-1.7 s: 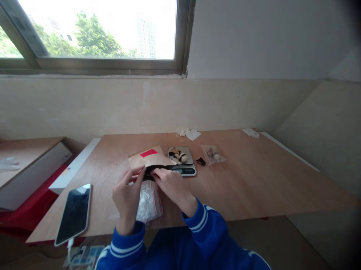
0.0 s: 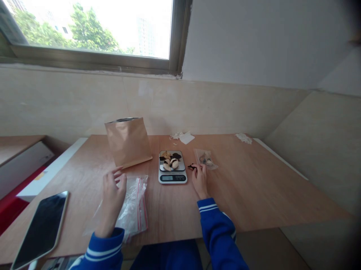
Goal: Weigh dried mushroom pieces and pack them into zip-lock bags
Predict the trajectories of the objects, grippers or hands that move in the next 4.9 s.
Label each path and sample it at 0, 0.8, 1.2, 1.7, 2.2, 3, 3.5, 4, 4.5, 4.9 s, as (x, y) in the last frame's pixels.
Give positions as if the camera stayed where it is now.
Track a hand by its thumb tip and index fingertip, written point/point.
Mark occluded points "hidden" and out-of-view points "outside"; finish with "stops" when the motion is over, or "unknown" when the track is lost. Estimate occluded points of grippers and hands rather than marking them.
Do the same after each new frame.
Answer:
small dark dried mushroom piece: (192, 167) (192, 167) (192, 167) (192, 167) (192, 167) (192, 167) (192, 167) (191, 163) (169, 151) (169, 156)
curled tan and black dried mushroom piece: (165, 155) (165, 155) (165, 155) (165, 155) (166, 154) (194, 169) (196, 179) hidden hidden hidden
left hand: (125, 173)/(122, 169) (140, 199)/(134, 203) (138, 202)/(134, 207) (138, 194)/(136, 201) (143, 192)/(142, 198) stops
right hand: (196, 170)/(191, 167) (196, 170)/(192, 166) (195, 170)/(192, 165) (194, 169)/(191, 165) (165, 155)/(164, 154) (189, 169)/(189, 164) (194, 175)/(193, 171) (194, 169)/(188, 168) (172, 153)/(169, 151) (190, 167)/(186, 165)

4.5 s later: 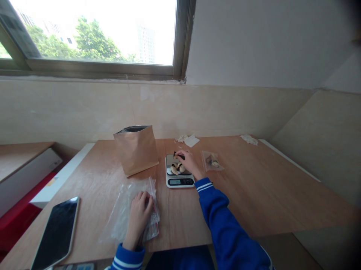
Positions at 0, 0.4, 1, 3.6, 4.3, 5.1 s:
brown paper pouch: (137, 150) (137, 150) (137, 150) (146, 172) stops
curled tan and black dried mushroom piece: hidden hidden (214, 181) (224, 185) stops
left hand: (152, 196)/(151, 202) (152, 197)/(151, 203) (142, 197)/(140, 204) (143, 180)/(144, 176) (141, 180)/(144, 176) (139, 176)/(141, 172)
right hand: (179, 157)/(175, 155) (198, 171)/(194, 168) (216, 183)/(210, 179) unknown

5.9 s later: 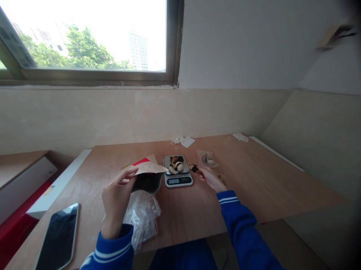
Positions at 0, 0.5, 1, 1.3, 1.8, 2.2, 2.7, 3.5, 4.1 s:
brown paper pouch: (147, 173) (148, 171) (145, 166) (144, 163) (136, 155) (134, 152) stops
clear zip-lock bag with red seal: hidden hidden hidden hidden hidden hidden (144, 200) (160, 177) (159, 171)
left hand: (135, 175)/(136, 169) (135, 173)/(135, 168) (134, 166)/(129, 163) (126, 160)/(124, 158) (118, 156)/(114, 155) (134, 173)/(128, 174) (154, 202)/(149, 205) (153, 187)/(153, 192) (158, 172)/(159, 181)

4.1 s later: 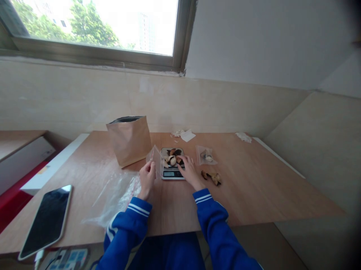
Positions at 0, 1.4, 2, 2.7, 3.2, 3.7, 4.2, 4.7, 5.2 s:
small dark dried mushroom piece: (172, 151) (172, 151) (172, 151) (170, 152) (170, 151) (155, 160) hidden hidden hidden
round dark dried mushroom piece: (178, 152) (178, 152) (178, 152) (178, 152) (178, 152) (178, 152) (178, 152) (178, 153) (164, 159)
pale dried mushroom pieces: (171, 160) (166, 161) (160, 164) (158, 163) stops
right hand: (179, 164)/(177, 157) (164, 164)/(164, 160) (161, 158)/(165, 159) (173, 150)/(169, 147) (168, 151)/(167, 147) (153, 156)/(155, 151) (164, 151)/(159, 153) (178, 155)/(178, 154) (165, 155)/(165, 160)

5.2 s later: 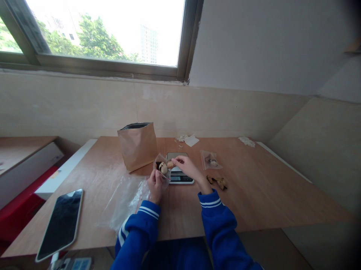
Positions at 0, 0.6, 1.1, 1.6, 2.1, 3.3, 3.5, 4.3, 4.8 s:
clear zip-lock bag with red seal: (162, 168) (163, 170) (160, 170) (178, 180) stops
pale dried mushroom pieces: (164, 169) (164, 170) (160, 170) (176, 181) (176, 181) (177, 182) stops
left hand: (157, 171)/(160, 179) (161, 172)/(162, 181) (167, 176)/(166, 183) (164, 169)/(162, 165) (164, 169)/(164, 171) (165, 170)/(164, 172) (167, 171)/(166, 172) (168, 171)/(166, 172) (170, 173)/(169, 173)
right hand: (172, 160)/(172, 165) (169, 170)/(171, 165) (172, 174)/(168, 172) (191, 169)/(183, 172) (195, 172)/(189, 174) (196, 173)/(194, 174) (195, 173)/(193, 173) (195, 171)/(193, 171) (192, 171)/(189, 172)

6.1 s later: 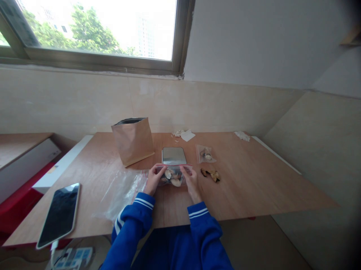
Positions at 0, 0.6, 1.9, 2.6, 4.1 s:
left hand: (167, 167)/(166, 167) (166, 167)/(165, 168) (170, 170)/(169, 170) (171, 171)/(170, 172) (157, 164)/(165, 176)
right hand: (181, 167)/(180, 167) (182, 167)/(181, 167) (177, 170)/(176, 170) (176, 171)/(176, 172) (189, 166)/(180, 173)

